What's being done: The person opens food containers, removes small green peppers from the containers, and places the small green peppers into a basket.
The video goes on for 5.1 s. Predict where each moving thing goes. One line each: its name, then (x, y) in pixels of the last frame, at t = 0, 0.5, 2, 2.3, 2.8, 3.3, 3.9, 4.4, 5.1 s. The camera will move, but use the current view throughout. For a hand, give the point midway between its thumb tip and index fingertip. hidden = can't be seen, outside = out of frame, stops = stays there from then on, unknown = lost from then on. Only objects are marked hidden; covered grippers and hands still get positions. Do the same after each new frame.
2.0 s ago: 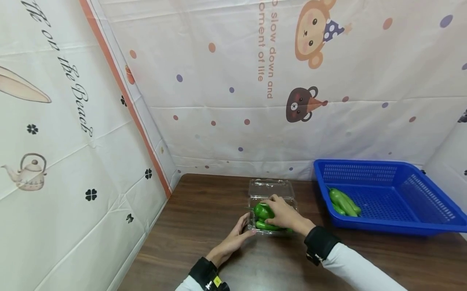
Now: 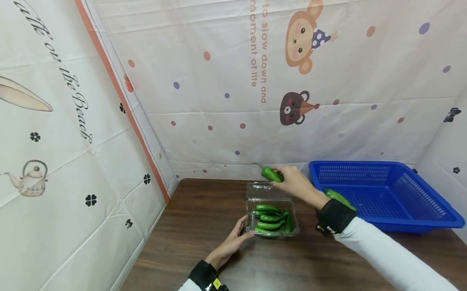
bunch of plump green peppers: (277, 175) (323, 157) (332, 200) stops
right hand: (274, 177) (320, 154) (333, 195) (334, 188) (319, 169) (285, 181) (262, 210) (263, 216) (261, 216)

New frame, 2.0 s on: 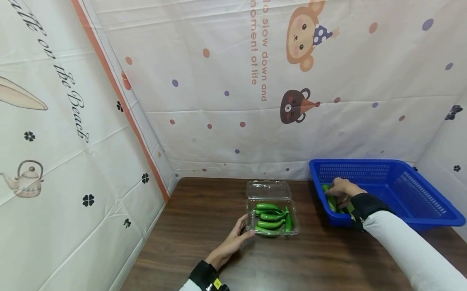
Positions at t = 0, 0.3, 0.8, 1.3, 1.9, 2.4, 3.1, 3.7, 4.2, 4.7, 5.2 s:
bunch of small green peppers: (270, 213) (270, 213) (270, 213) (270, 213) (270, 213) (264, 214) (264, 212) (266, 188) (288, 163) (313, 159) (338, 162)
right hand: (333, 194) (335, 187) (319, 168) (286, 180) (262, 209) (263, 215) (261, 215) (262, 188) (285, 164) (310, 161) (335, 162)

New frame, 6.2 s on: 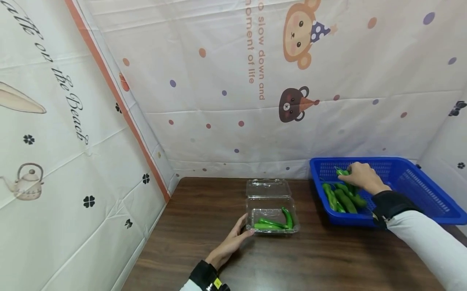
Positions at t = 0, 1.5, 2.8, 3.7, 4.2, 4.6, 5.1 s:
bunch of small green peppers: (347, 177) (350, 196) (348, 200) stops
pair of slender green peppers: (269, 225) (269, 225) (269, 225) (268, 223) (267, 222) (267, 217) (274, 181)
right hand: (348, 178) (349, 189) (264, 217) (265, 226) (263, 225) (263, 217) (270, 183)

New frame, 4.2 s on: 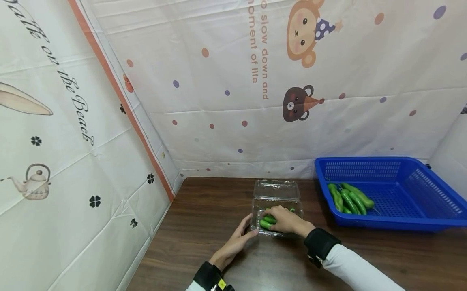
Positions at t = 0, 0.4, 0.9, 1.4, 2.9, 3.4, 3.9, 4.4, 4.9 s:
pair of slender green peppers: (271, 222) (271, 217) (278, 182) (299, 150) (339, 192) (341, 195) stops
right hand: (267, 226) (267, 218) (274, 183) (296, 150) (341, 191) (342, 185) (322, 164) (290, 170) (278, 214)

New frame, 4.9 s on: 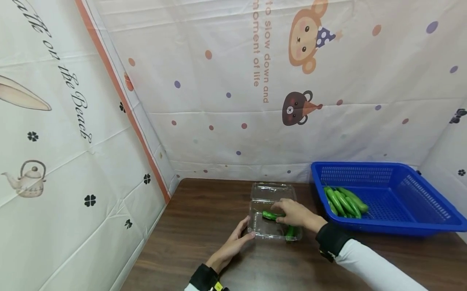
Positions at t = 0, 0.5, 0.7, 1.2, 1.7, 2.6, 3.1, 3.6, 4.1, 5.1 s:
slender green pepper: (273, 216) (271, 216) (270, 217) (269, 223) (267, 220) (267, 209) (268, 205) (271, 196) (272, 191) (280, 180)
right hand: (275, 217) (271, 226) (270, 225) (270, 227) (269, 223) (267, 213) (269, 208) (272, 201) (275, 194) (282, 184)

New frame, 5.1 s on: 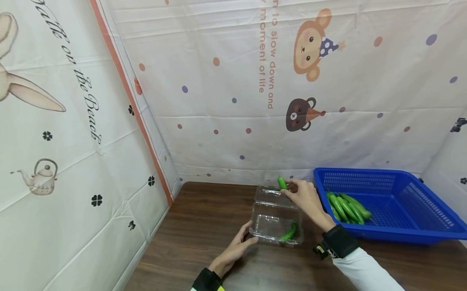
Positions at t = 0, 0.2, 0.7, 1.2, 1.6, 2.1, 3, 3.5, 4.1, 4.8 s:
slender green pepper: (283, 184) (286, 182) (296, 178) (308, 177) (319, 177) (333, 177) (345, 203) (345, 205) hidden hidden
right hand: (286, 188) (289, 186) (299, 183) (311, 180) (322, 181) (337, 182) (349, 203) (349, 204) (317, 191) (282, 224)

